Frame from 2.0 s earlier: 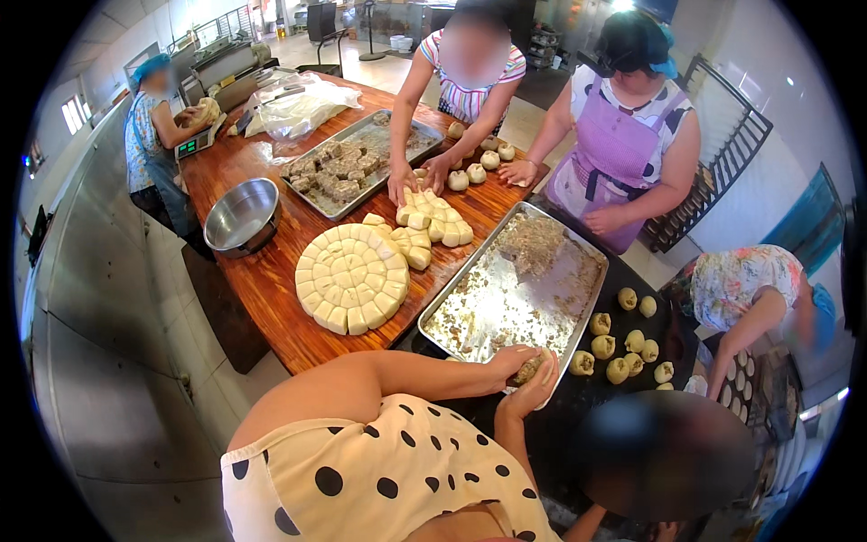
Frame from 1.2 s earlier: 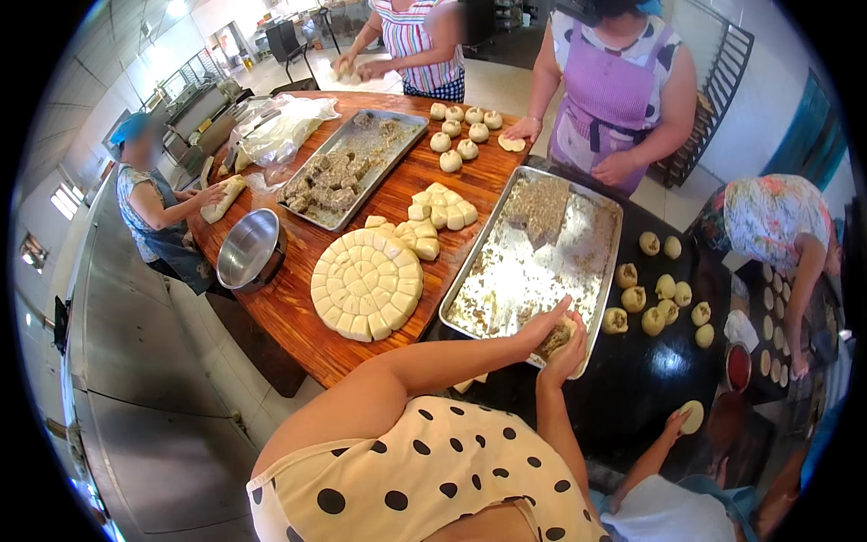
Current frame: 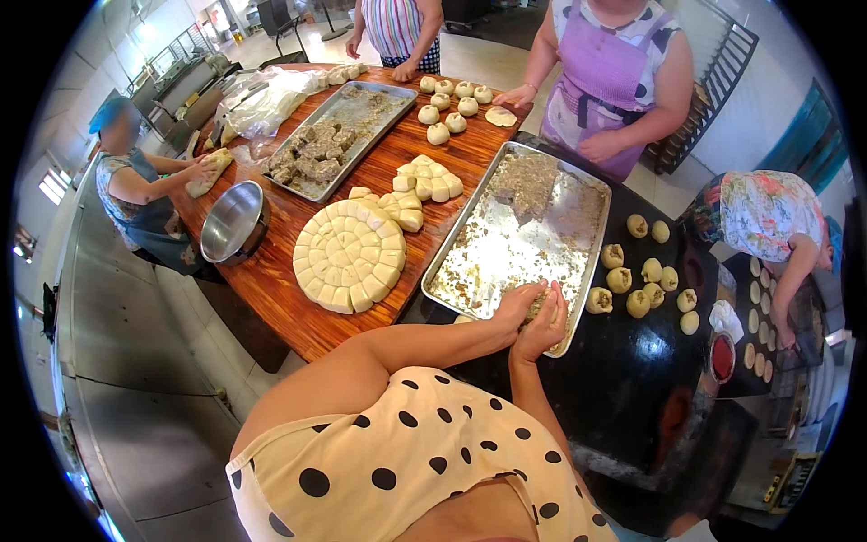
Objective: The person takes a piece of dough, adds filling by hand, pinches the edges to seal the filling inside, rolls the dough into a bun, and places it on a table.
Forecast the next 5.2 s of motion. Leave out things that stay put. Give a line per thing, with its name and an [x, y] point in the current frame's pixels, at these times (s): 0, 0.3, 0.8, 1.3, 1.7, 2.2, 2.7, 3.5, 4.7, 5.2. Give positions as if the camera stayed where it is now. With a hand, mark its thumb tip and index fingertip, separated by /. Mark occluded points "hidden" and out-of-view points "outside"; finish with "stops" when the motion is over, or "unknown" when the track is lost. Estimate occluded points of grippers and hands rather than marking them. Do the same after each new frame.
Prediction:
left hand: [543, 284]/[546, 291] [545, 283]/[549, 305] [541, 268]/[558, 285] [548, 287]/[555, 290] [530, 263]/[550, 276] [546, 290]/[553, 294] [561, 305]/[563, 305] [542, 259]/[553, 284] [558, 268]/[552, 288] [546, 267]/[548, 286]
right hand: [552, 295]/[553, 285] [569, 306]/[550, 286] [598, 299]/[569, 285] [559, 295]/[566, 281] [586, 300]/[580, 282] [562, 301]/[569, 282] [579, 312]/[571, 292] [577, 291]/[559, 279] [570, 302]/[549, 289] [555, 301]/[557, 281]

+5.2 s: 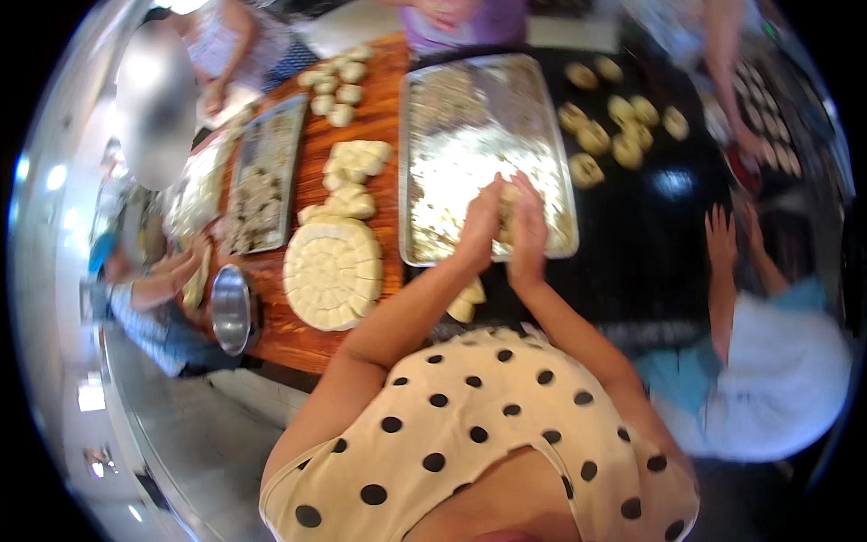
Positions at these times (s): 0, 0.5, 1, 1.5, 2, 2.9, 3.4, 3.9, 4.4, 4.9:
filled dough bun: [507, 211] [531, 219] [514, 204] [536, 218] [528, 215] [529, 247] [556, 248] [548, 259] [556, 266] [554, 263]
left hand: [494, 174]/[512, 190] [507, 172]/[530, 173] [493, 170]/[520, 182] [523, 192]/[540, 202] [540, 208]/[540, 197] [539, 240]/[545, 227] [557, 232]/[570, 216] [561, 250]/[562, 220] [562, 233]/[567, 211] [503, 195]/[534, 162]
right hand: [522, 204]/[514, 182] [555, 189]/[535, 177] [559, 183]/[531, 154] [559, 196]/[539, 181] [549, 188]/[549, 164] [510, 274]/[528, 202] [524, 263]/[559, 207] [519, 262]/[544, 222] [574, 245]/[581, 186] [514, 268]/[543, 223]

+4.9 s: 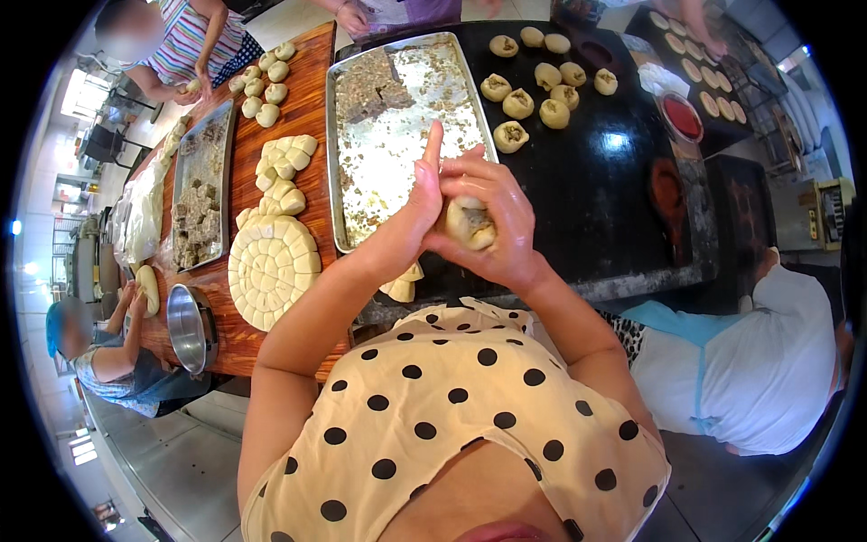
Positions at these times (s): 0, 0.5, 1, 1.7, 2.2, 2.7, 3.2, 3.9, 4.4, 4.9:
filled dough bun: [470, 222] [476, 223] [456, 217] [447, 204] [457, 198] [422, 184] [419, 203] [426, 202] [443, 208] [442, 223]
left hand: [400, 158]/[441, 127] [449, 166]/[497, 165] [444, 156]/[489, 173] [429, 169]/[452, 164] [435, 167]/[456, 169] [387, 168]/[413, 165] [393, 174]/[429, 172] [395, 176]/[419, 175] [415, 164]/[448, 171] [430, 172]/[457, 186]
right hand: [431, 234]/[450, 182] [444, 205]/[448, 193] [428, 220]/[440, 188] [462, 174]/[442, 174] [480, 163]/[452, 164] [426, 199]/[430, 187] [455, 144]/[457, 145] [421, 181]/[417, 160] [439, 183]/[425, 170] [410, 225]/[410, 186]

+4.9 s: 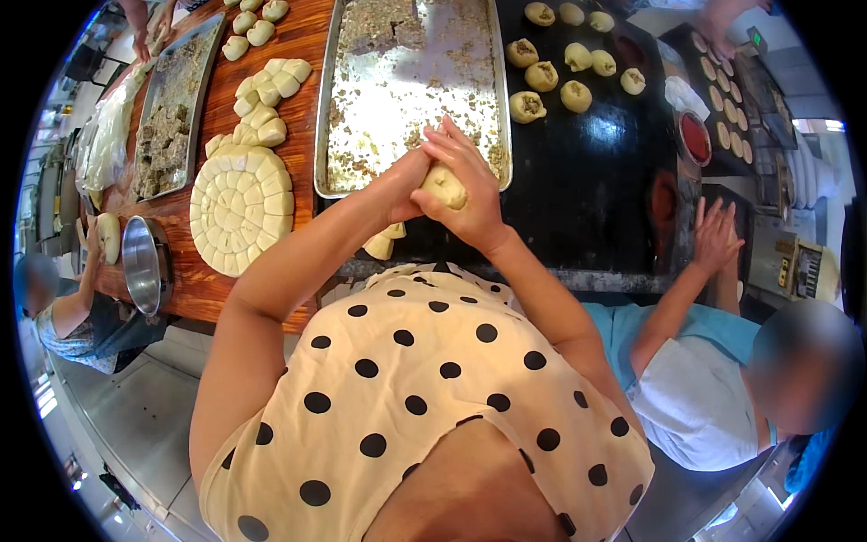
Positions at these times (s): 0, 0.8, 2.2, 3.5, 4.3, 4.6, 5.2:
filled dough bun: [444, 188] [448, 181] [586, 159] [628, 135] stops
piece of pale dough: hidden hidden [389, 216] [418, 208] [515, 230] [512, 228] [506, 225]
left hand: [446, 131]/[469, 151] [435, 119]/[471, 136] [381, 200]/[379, 195] [396, 267]/[407, 230] [496, 234]/[496, 220] [503, 232]/[508, 229] [469, 225]/[475, 226]
right hand: [418, 190]/[427, 145] [465, 160]/[455, 146] [608, 142]/[596, 137] [410, 221]/[438, 203] [536, 210]/[544, 211] [517, 200]/[537, 188] [511, 197]/[537, 180]

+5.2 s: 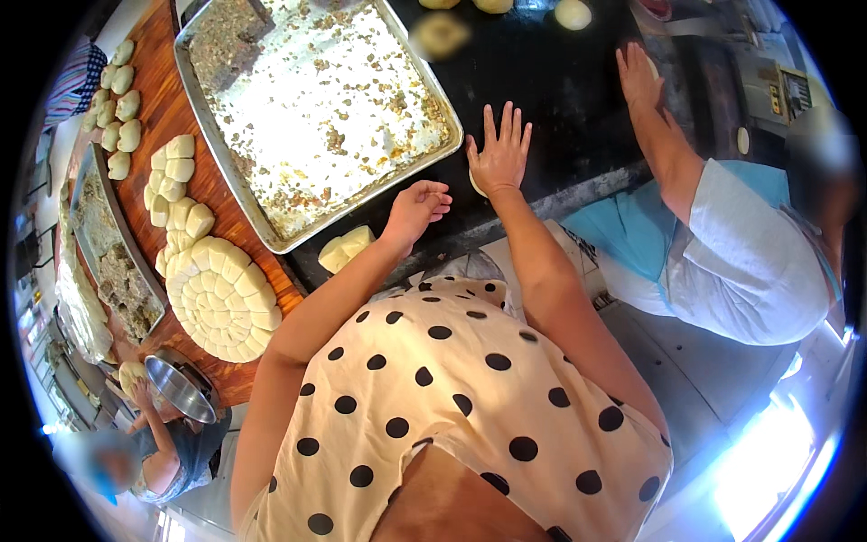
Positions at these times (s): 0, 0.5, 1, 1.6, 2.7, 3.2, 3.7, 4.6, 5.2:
piece of pale dough: [478, 179] [489, 174] [482, 175] [493, 168] [494, 174] [326, 203] [194, 244] [204, 235] [216, 202]
chunk of brown filling: hidden hidden hidden hidden hidden hidden [259, 47] [257, 93] [243, 113]
left hand: [438, 195]/[446, 190] [404, 214]/[415, 210] [380, 226]/[391, 222] [368, 223]/[381, 219] [395, 194]/[408, 196] [305, 164]/[365, 157] [208, 248]/[228, 216] [229, 227]/[244, 201] [224, 187]/[240, 166]
right hand: [471, 137]/[490, 106] [472, 115]/[499, 91] [481, 136]/[509, 110] [489, 113]/[516, 87] [505, 158]/[516, 150] [379, 192]/[392, 169] [247, 67]/[270, 28] [274, 107]/[262, 84] [248, 135]/[242, 88]

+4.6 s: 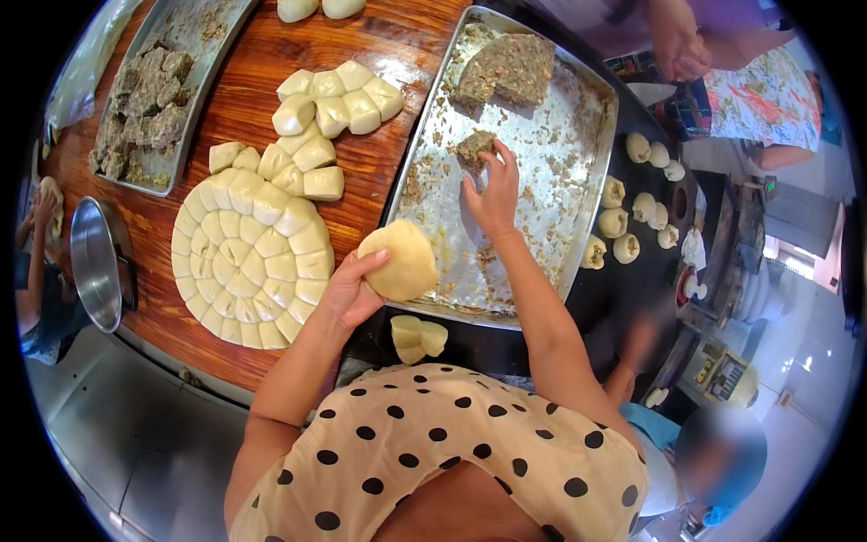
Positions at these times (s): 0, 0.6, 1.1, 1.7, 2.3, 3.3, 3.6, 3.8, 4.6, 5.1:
piece of pale dough: [398, 260] [416, 223] [499, 273] [575, 299] [572, 301] [574, 315] [571, 307] [568, 314] [573, 330] [564, 333]
chunk of brown filling: [473, 148] [481, 174] [504, 289] [570, 312] [572, 301] [565, 312] [563, 315] [564, 318] [571, 330] [556, 335]
left hand: [384, 250]/[402, 233] [404, 204]/[421, 197] [520, 263]/[517, 246] [584, 309]/[580, 290] [588, 282]/[585, 278] [589, 290]/[579, 285] [586, 286]/[567, 284] [590, 294]/[560, 290] [591, 304]/[591, 301] [578, 309]/[575, 309]
right hand: [468, 173]/[488, 152] [468, 196]/[499, 155] [497, 298]/[526, 256] [598, 298]/[583, 277] [602, 288]/[592, 268] [606, 313]/[602, 289] [603, 313]/[580, 286] [596, 324]/[582, 296] [606, 331]/[608, 302] [585, 325]/[585, 305]

